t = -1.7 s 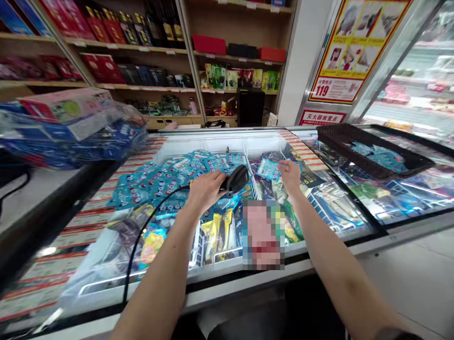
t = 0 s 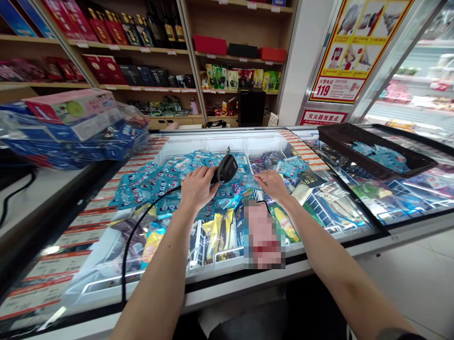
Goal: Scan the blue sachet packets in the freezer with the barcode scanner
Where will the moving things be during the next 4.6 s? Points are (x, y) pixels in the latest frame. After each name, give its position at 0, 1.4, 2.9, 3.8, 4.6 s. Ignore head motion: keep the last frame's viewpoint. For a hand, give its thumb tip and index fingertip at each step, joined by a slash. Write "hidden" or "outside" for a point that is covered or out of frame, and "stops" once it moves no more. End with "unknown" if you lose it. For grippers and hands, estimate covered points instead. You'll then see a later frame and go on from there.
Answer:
black corded barcode scanner: (223, 171) (227, 178) (234, 183) stops
blue sachet packet: (249, 180) (263, 169) (260, 169) (264, 168) (279, 171)
left hand: (218, 182)/(218, 169) (221, 187)/(221, 175) (226, 193)/(226, 181) stops
right hand: (257, 178)/(253, 177) (269, 168)/(272, 166) (266, 169)/(270, 168) (271, 167)/(275, 165) (279, 175)/(286, 168)

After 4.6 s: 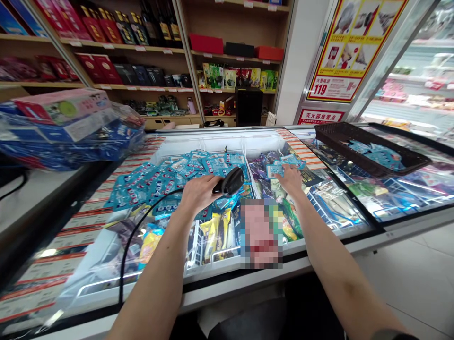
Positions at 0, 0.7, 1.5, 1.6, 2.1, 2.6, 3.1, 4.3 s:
right hand: (276, 174)/(283, 167) (268, 167)/(266, 159) (251, 167)/(248, 165) (252, 165)/(248, 161) (253, 164)/(254, 159) (250, 166)/(256, 158) (254, 163)/(255, 152) (262, 168)/(262, 160)

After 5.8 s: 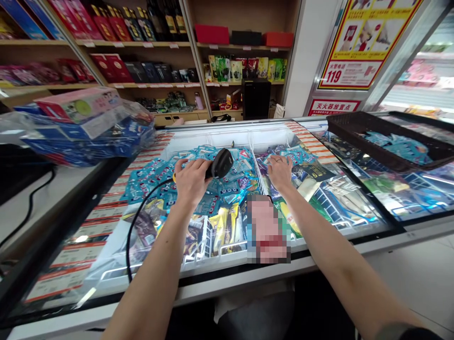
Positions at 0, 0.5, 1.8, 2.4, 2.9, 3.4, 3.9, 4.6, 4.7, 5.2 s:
black corded barcode scanner: (217, 165) (216, 170) (222, 174) (225, 175) (228, 175) (230, 176) stops
blue sachet packet: hidden (243, 168) (258, 168) (259, 163) (260, 163) (259, 162) (258, 162) (260, 161) stops
left hand: (210, 175)/(214, 165) (209, 180)/(212, 168) (214, 184)/(218, 171) (216, 185)/(220, 172) (219, 185)/(223, 173) (222, 185)/(225, 173) stops
right hand: (270, 165)/(266, 161) (253, 177)/(248, 172) (258, 167)/(264, 159) (261, 163)/(264, 158) (266, 161)/(266, 156) (266, 160)/(265, 155) (265, 160)/(266, 154) (267, 159)/(267, 154) stops

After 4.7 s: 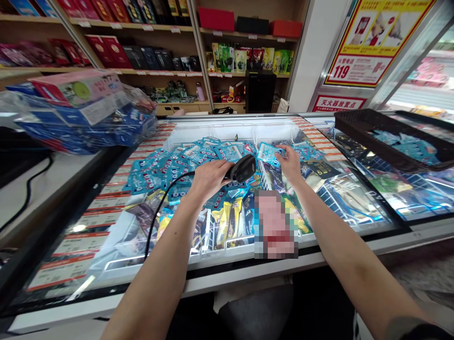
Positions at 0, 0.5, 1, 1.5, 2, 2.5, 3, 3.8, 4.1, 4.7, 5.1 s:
black corded barcode scanner: (239, 170) (240, 170) (230, 165) (221, 160) (219, 160) (220, 160) (220, 161) (221, 161) (223, 162) (227, 165) (233, 169)
blue sachet packet: (270, 155) (271, 154) (279, 154) (282, 151) (281, 154) hidden hidden hidden hidden hidden hidden
blue sachet packet: hidden hidden hidden hidden (248, 170) (256, 168) (256, 170) (272, 157) (274, 154) (270, 152) (267, 153)
left hand: (230, 179)/(233, 167) (231, 179)/(233, 168) (222, 175)/(224, 163) (214, 172)/(215, 158) (212, 171)/(214, 158) (214, 171)/(214, 159) (214, 171)/(214, 159) (214, 171)/(215, 159) (215, 173)/(216, 159) (219, 175)/(221, 162) (224, 179)/(227, 167)
right hand: (276, 153)/(276, 149) (279, 153)/(278, 147) (288, 151)/(288, 147) (277, 158)/(274, 159) (253, 176)/(242, 170) (261, 169)/(261, 168) (258, 175)/(258, 167) (271, 156)/(278, 154) (276, 152)/(280, 145) (275, 153)/(282, 151) (272, 154)/(279, 153)

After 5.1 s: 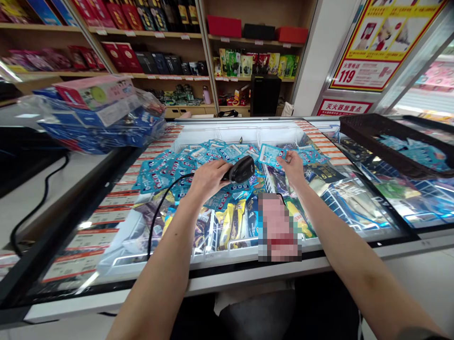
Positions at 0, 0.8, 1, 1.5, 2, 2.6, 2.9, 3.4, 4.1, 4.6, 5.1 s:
black corded barcode scanner: (238, 171) (238, 171) (238, 171) (228, 164) (225, 162) (220, 158) (220, 159) (224, 162) (226, 163) (227, 164) (230, 168)
blue sachet packet: (272, 156) (271, 157) (271, 157) (287, 154) (289, 156) (286, 155) hidden hidden hidden hidden hidden
blue sachet packet: hidden hidden hidden hidden hidden (248, 158) (248, 158) (254, 161) (257, 160) (261, 156) (260, 156)
left hand: (229, 180)/(232, 168) (229, 181)/(233, 170) (229, 180)/(232, 170) (221, 174)/(222, 160) (218, 173)/(221, 160) (214, 171)/(213, 158) (214, 171)/(213, 158) (216, 173)/(217, 159) (218, 175)/(221, 162) (219, 175)/(221, 162) (222, 177)/(223, 166)
right hand: (277, 157)/(283, 156) (277, 157)/(282, 157) (277, 158)/(282, 156) (297, 156)/(296, 151) (288, 158)/(300, 153) (261, 169)/(258, 156) (252, 173)/(246, 163) (256, 166)/(263, 160) (263, 165)/(268, 159) (270, 159)/(270, 152) (269, 160)/(269, 152)

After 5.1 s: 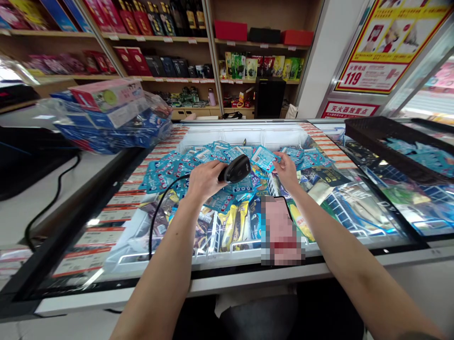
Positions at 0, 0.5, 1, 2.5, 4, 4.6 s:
black corded barcode scanner: (234, 170) (235, 171) (235, 172) (223, 165) (229, 169) (234, 172)
left hand: (226, 178)/(227, 168) (226, 178)/(228, 170) (227, 179)/(228, 171) (218, 173)/(217, 165) (220, 177)/(222, 168) (225, 179)/(226, 170)
right hand: (273, 162)/(273, 154) (273, 163)/(272, 155) (273, 163)/(272, 155) (271, 167)/(266, 163) (274, 162)/(271, 156) (274, 161)/(272, 156)

